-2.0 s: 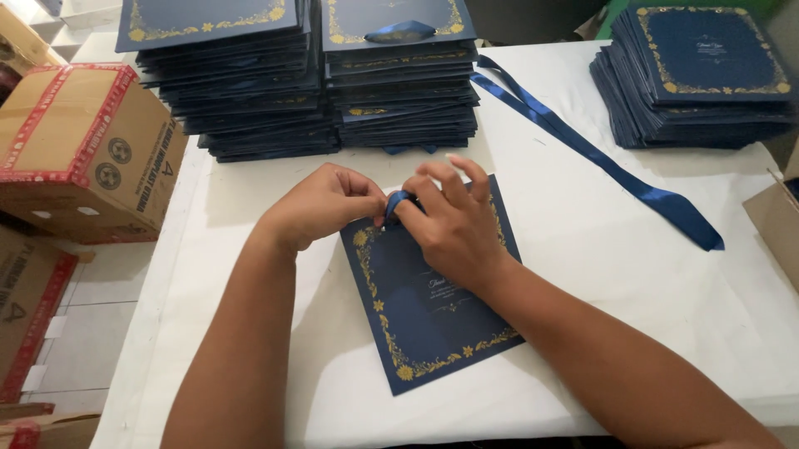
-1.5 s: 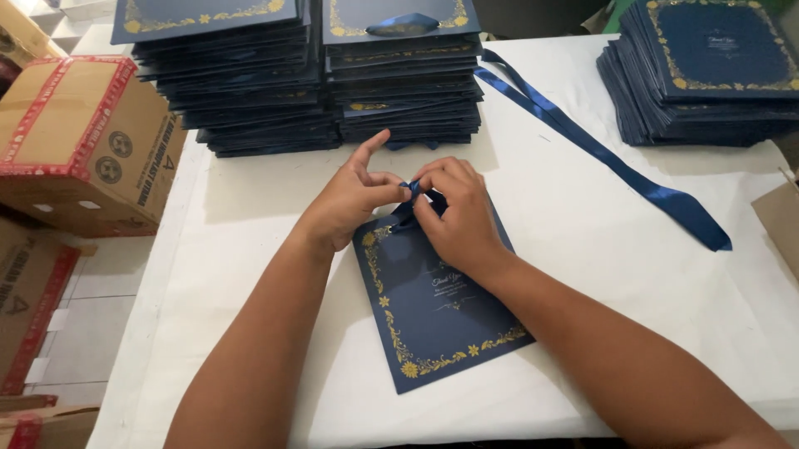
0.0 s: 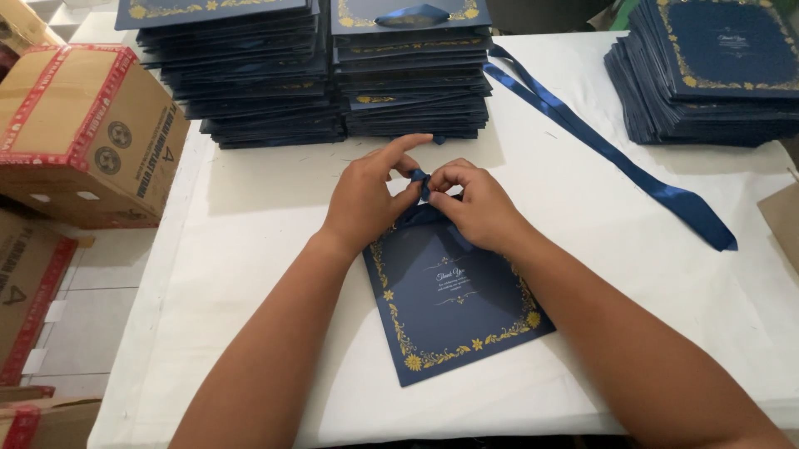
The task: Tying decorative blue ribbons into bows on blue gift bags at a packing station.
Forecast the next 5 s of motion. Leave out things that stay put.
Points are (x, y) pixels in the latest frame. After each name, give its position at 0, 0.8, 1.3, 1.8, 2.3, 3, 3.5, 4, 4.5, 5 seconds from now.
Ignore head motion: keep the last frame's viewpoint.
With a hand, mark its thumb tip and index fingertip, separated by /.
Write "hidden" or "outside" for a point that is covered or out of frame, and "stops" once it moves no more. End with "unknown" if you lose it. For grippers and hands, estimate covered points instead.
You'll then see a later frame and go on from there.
blue satin ribbon: (421, 197) (431, 188) (429, 186) (429, 191) (429, 196) (438, 190) (441, 195) (441, 192) (440, 184) (444, 189)
left hand: (415, 187)/(426, 136) (418, 163)/(419, 130) (421, 161)/(425, 160) (423, 162)/(427, 164) (419, 151)/(422, 149) (441, 178)/(445, 189) (440, 178)/(448, 189) (438, 180)/(446, 190) (438, 181)/(447, 190) (443, 188)/(452, 197)
right hand: (433, 195)/(428, 195) (443, 167)/(437, 156) (437, 171)/(444, 165) (435, 170)/(423, 173) (432, 165)/(420, 177) (455, 148)/(456, 148) (437, 179)/(452, 135) (443, 173)/(443, 161) (457, 149)/(453, 150) (445, 176)/(448, 165)

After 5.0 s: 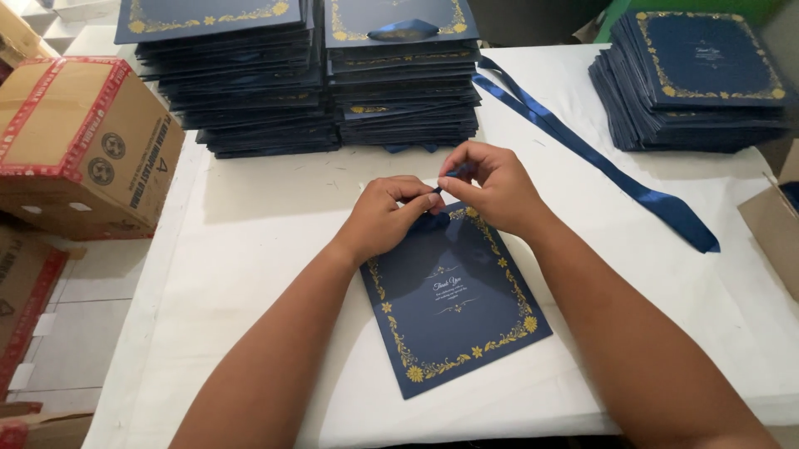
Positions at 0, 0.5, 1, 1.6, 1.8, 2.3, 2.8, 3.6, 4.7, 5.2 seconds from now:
navy gift bag with gold border: (449, 292) (449, 290) (449, 292) (497, 345) (522, 409) (554, 403) (545, 403) (533, 358) (526, 364) (489, 317)
blue satin ribbon: (437, 196) (437, 194) (439, 195) (536, 252) (512, 372) (533, 423) (541, 418) (552, 417) (532, 367) hidden
left hand: (436, 194)/(445, 203) (435, 195)/(443, 204) (437, 189)/(444, 197) (440, 335)/(446, 322) outside/(498, 448) outside outside/(553, 408) outside/(541, 385) (449, 366)/(438, 356) (434, 309)/(381, 248)
right hand: (438, 183)/(440, 172) (447, 177)/(443, 173) (456, 177)/(453, 173) (576, 161)/(603, 141) (512, 363)/(520, 332) outside/(601, 439) outside/(569, 404) outside/(576, 384) (569, 342)/(573, 234) (473, 392)/(465, 352)

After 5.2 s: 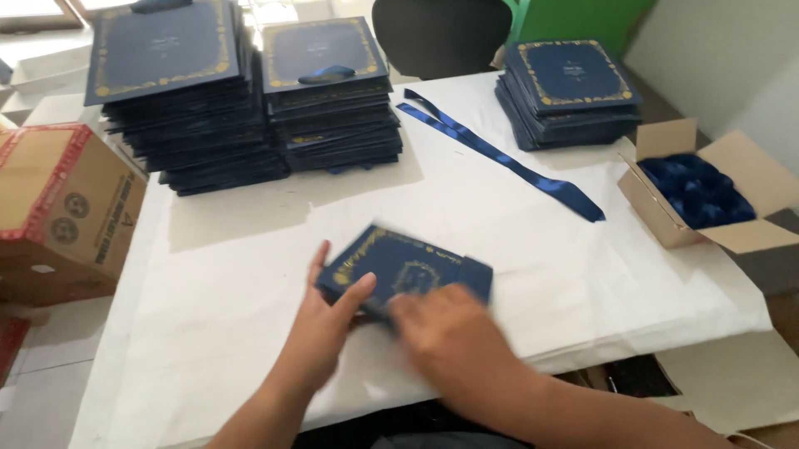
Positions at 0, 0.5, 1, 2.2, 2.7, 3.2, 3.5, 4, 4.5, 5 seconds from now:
navy gift bag with gold border: (409, 277) (381, 298) (386, 303) (382, 294) stops
blue satin ribbon: hidden (512, 161) (507, 158) (431, 206) (465, 195) (462, 195) (464, 195) (465, 193) (471, 192) (471, 199)
left hand: (367, 279)/(325, 243) (363, 268)/(342, 211) (429, 297)/(415, 247) (363, 217)/(366, 233) (371, 220)/(368, 222) (368, 220)/(356, 187) (365, 217)/(365, 210) (371, 226)/(370, 215) (372, 220)/(372, 215) (362, 213)/(365, 206)
right hand: (404, 339)/(395, 308) (539, 185)/(544, 181) (542, 179)/(544, 175) (443, 161)/(440, 146) (372, 220)/(374, 203) (380, 214)/(381, 216) (377, 218)/(377, 210) (374, 219)/(372, 215) (374, 226)/(371, 221) (375, 218)/(370, 222)

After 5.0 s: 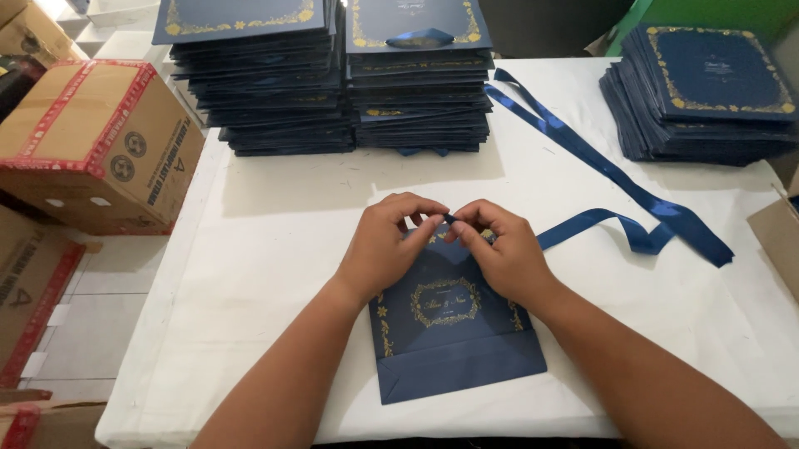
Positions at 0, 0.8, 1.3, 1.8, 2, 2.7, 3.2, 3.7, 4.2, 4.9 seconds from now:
navy gift bag with gold border: (452, 314) (452, 314) (452, 314) (452, 314) (452, 314) (440, 315) (438, 333) (446, 336) (448, 338) (459, 341)
blue satin ribbon: (581, 221) (581, 224) (580, 222) (580, 223) (580, 222) (580, 215) (572, 218) (570, 219) (569, 219) (538, 248)
left hand: (440, 214)/(445, 206) (445, 224)/(450, 216) (435, 233)/(446, 226) (444, 231)/(448, 221) (442, 224)/(448, 221) (439, 250)/(438, 210) (409, 242)/(444, 242) (433, 259)/(449, 243) (437, 256)/(448, 240) (378, 198)/(385, 179)
right hand: (454, 221)/(446, 225) (460, 226)/(456, 222) (451, 232)/(453, 225) (453, 222)/(451, 232) (455, 223)/(449, 226) (463, 256)/(469, 253) (448, 246)/(457, 255) (447, 251)/(457, 259) (447, 259)/(453, 259) (445, 264)/(452, 253)

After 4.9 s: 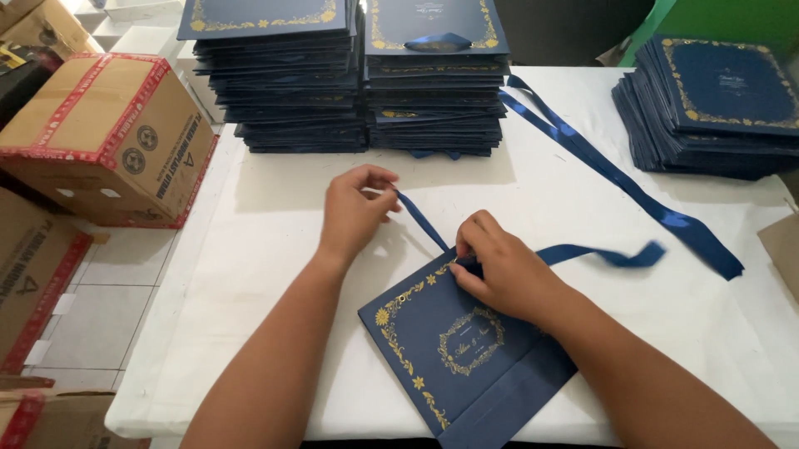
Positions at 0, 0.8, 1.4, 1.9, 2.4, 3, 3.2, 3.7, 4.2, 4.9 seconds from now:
navy gift bag with gold border: (469, 343) (471, 343) (507, 361) (512, 365) stops
blue satin ribbon: (549, 254) (450, 221) (389, 208) (455, 228) (476, 241) (468, 234) (466, 234) (480, 233) (473, 233) (470, 236)
left hand: (391, 199)/(398, 180) (433, 205)/(451, 204) (284, 132)/(325, 133) (475, 218)/(507, 184) (464, 214)/(457, 212) (453, 205)/(455, 214) (458, 213)/(454, 190) (462, 224)/(457, 223) (459, 224)/(461, 207) (458, 223)/(463, 216)
right hand: (456, 266)/(463, 257) (446, 256)/(462, 260) (486, 275)/(471, 228) (455, 234)/(454, 224) (477, 219)/(476, 223) (473, 220)/(465, 218) (474, 219)/(464, 218) (473, 226)/(470, 199) (467, 230)/(466, 226) (466, 230)/(465, 226)

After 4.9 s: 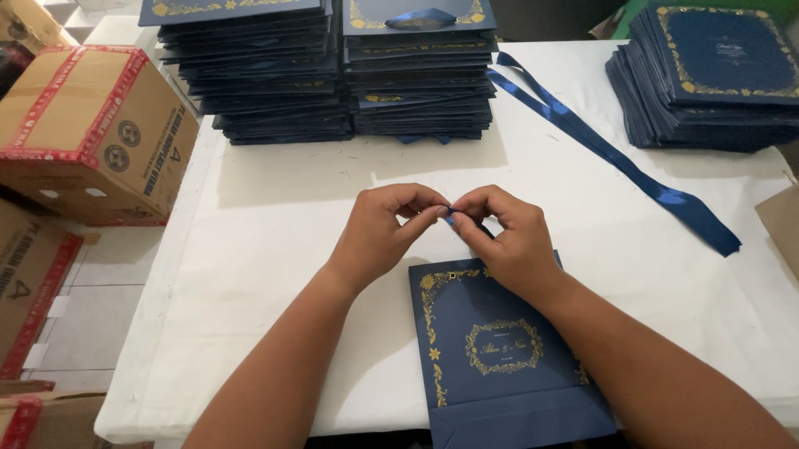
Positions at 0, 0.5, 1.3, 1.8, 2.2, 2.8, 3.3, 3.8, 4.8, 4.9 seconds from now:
navy gift bag with gold border: (506, 353) (506, 353) (506, 353) (506, 353) (502, 356) (503, 366) (505, 367) (506, 363) (490, 370) (490, 370)
blue satin ribbon: (459, 222) (471, 226) (471, 221) (476, 230) (517, 260) (589, 267) (589, 264) (584, 271) (463, 277) (466, 276)
left hand: (446, 209)/(451, 201) (438, 215)/(448, 210) (445, 208)/(453, 190) (457, 218)/(455, 202) (452, 273)/(437, 272) (448, 281)/(472, 268) (446, 288)/(481, 239) (447, 288)/(483, 222) (420, 235)/(378, 255) (429, 257)/(384, 268)
right hand: (455, 216)/(454, 212) (457, 221)/(456, 220) (461, 209)/(458, 209) (475, 197)/(474, 197) (539, 256)/(540, 244) (472, 293)/(483, 301) (470, 292)/(481, 297) (471, 295)/(477, 300) (487, 226)/(503, 230) (465, 263)/(489, 263)

